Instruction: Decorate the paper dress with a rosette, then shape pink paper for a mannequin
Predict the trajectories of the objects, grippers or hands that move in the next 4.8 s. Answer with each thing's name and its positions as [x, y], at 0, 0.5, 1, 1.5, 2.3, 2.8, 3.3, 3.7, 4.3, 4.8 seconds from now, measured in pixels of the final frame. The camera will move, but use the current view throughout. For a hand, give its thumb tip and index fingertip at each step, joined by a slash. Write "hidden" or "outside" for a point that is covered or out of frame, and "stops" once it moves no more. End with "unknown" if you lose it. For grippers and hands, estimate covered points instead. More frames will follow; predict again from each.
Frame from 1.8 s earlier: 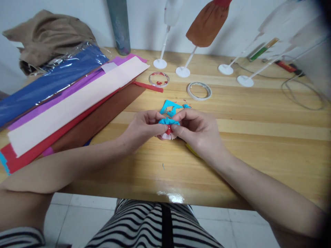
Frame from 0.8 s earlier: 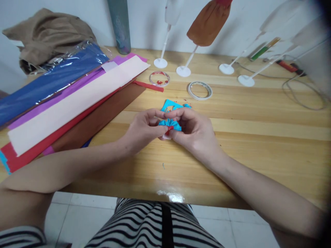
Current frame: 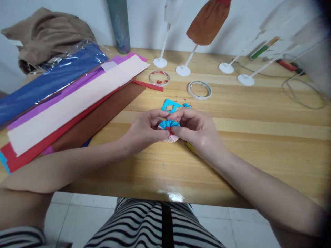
blue and pink paper rosette with red center: [169, 130] [169, 131] [169, 131] [168, 129] [169, 128] [168, 131] [170, 133] [170, 131] [171, 126] [169, 121]
left hand: [175, 137]/[174, 123] [177, 140]/[176, 125] [172, 134]/[174, 123] [172, 134]/[176, 125] [173, 133]/[174, 124] [175, 139]/[175, 123] [173, 138]/[178, 125] [176, 139]/[177, 117] [174, 134]/[174, 113] [171, 126]/[169, 111]
right hand: [165, 130]/[169, 123] [167, 130]/[170, 127] [163, 130]/[169, 126] [163, 134]/[166, 124] [162, 134]/[165, 123] [168, 134]/[169, 127] [171, 135]/[168, 128] [169, 134]/[171, 125] [162, 130]/[168, 120] [159, 134]/[168, 117]

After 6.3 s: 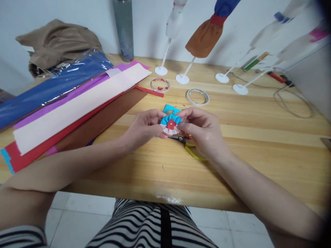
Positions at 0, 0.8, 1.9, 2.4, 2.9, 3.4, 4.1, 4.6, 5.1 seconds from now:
blue and pink paper rosette with red center: [171, 125] [169, 129] [170, 122] [169, 118] [169, 118] [168, 119] [163, 119] [162, 122] [163, 125]
left hand: [172, 133]/[169, 123] [170, 135]/[172, 133] [171, 129]/[173, 129] [170, 122]/[170, 120] [171, 117]/[165, 122] [170, 117]/[163, 122] [172, 127]/[166, 112] [170, 129]/[167, 115] [170, 131]/[170, 116]
right hand: [172, 124]/[177, 120] [164, 133]/[174, 127] [165, 131]/[172, 122] [169, 123]/[174, 122] [171, 123]/[174, 121] [169, 123]/[177, 127] [167, 124]/[173, 127] [167, 127]/[172, 131] [167, 128]/[173, 129]

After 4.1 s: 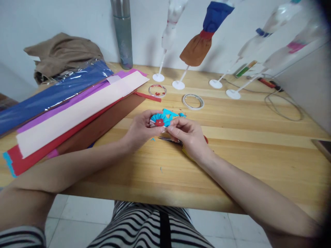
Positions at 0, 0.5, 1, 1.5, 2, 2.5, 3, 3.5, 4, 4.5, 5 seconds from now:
blue and pink paper rosette with red center: [160, 123] [159, 125] [160, 128] [160, 129] [166, 121] [167, 126] [168, 130] [164, 135] [167, 132] [168, 129] [165, 117]
left hand: [168, 130]/[163, 116] [166, 132]/[164, 119] [167, 134]/[167, 120] [168, 136]/[168, 122] [173, 134]/[168, 131] [168, 134]/[163, 132] [167, 123]/[162, 130] [168, 128]/[163, 130] [164, 127]/[161, 131] [173, 137]/[168, 132] [168, 123]/[165, 122]
right hand: [163, 127]/[169, 130] [164, 130]/[169, 134] [164, 130]/[170, 132] [166, 132]/[172, 135] [172, 124]/[176, 129] [175, 122]/[174, 122] [169, 123]/[176, 128] [162, 128]/[166, 129] [166, 123]/[171, 129] [168, 121]/[173, 126] [169, 119]/[171, 124]

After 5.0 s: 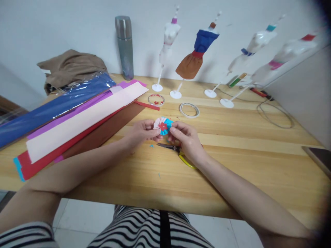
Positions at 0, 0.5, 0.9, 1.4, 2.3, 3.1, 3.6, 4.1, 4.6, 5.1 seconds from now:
blue and pink paper rosette with red center: [162, 126] [163, 129] [162, 131] [164, 135] [163, 138] [163, 137] [162, 133] [163, 129] [175, 106] [195, 66]
left hand: [166, 131]/[163, 130] [165, 130]/[163, 130] [165, 130]/[163, 132] [166, 137]/[166, 136] [163, 140]/[164, 139] [165, 138]/[166, 137] [165, 135]/[164, 134] [164, 131]/[164, 130] [162, 122]/[162, 122] [171, 90]/[168, 90]
right hand: [166, 128]/[169, 132] [163, 129]/[171, 134] [165, 130]/[170, 136] [161, 137]/[169, 138] [160, 137]/[169, 140] [162, 137]/[169, 140] [168, 129]/[172, 139] unknown

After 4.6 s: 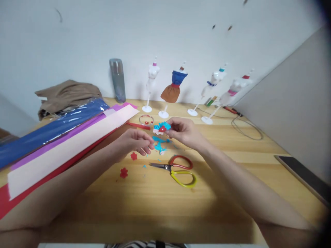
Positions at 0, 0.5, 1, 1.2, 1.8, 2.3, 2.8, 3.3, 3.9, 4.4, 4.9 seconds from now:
blue and pink paper rosette with red center: [162, 129] [175, 96] [176, 89] [177, 87] [176, 87] [176, 87] [176, 89] [181, 91] [176, 99] [174, 101] [180, 91]
left hand: [152, 144]/[152, 144] [157, 116]/[155, 115] [171, 80]/[168, 83] [171, 71]/[171, 82] [170, 67]/[177, 82] [171, 69]/[176, 82] [169, 72]/[173, 84] [162, 85]/[164, 90] [178, 102]/[176, 105] [174, 105]/[174, 106] [171, 92]/[171, 93]
right hand: [161, 133]/[166, 131] [172, 101]/[178, 98] [173, 92]/[180, 90] [176, 89]/[182, 88] [176, 89]/[182, 88] [175, 89]/[179, 89] [178, 92]/[181, 92] [180, 97]/[182, 97] [173, 106]/[175, 108] [176, 95]/[176, 98] [180, 89]/[184, 93]

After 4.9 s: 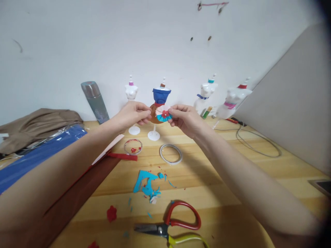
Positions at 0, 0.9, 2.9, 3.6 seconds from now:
blue and pink paper rosette with red center: [164, 114] [158, 116] [160, 108] [160, 108]
right hand: [163, 111]/[169, 115] [155, 114]/[162, 115] [161, 107]/[167, 105] [158, 105]/[167, 106]

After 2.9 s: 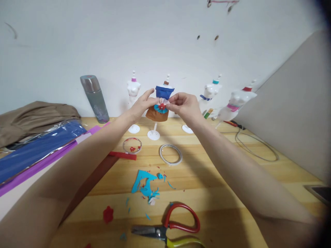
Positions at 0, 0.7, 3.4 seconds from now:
right hand: [163, 105]/[169, 104] [161, 103]/[170, 104] [162, 105]/[174, 77]

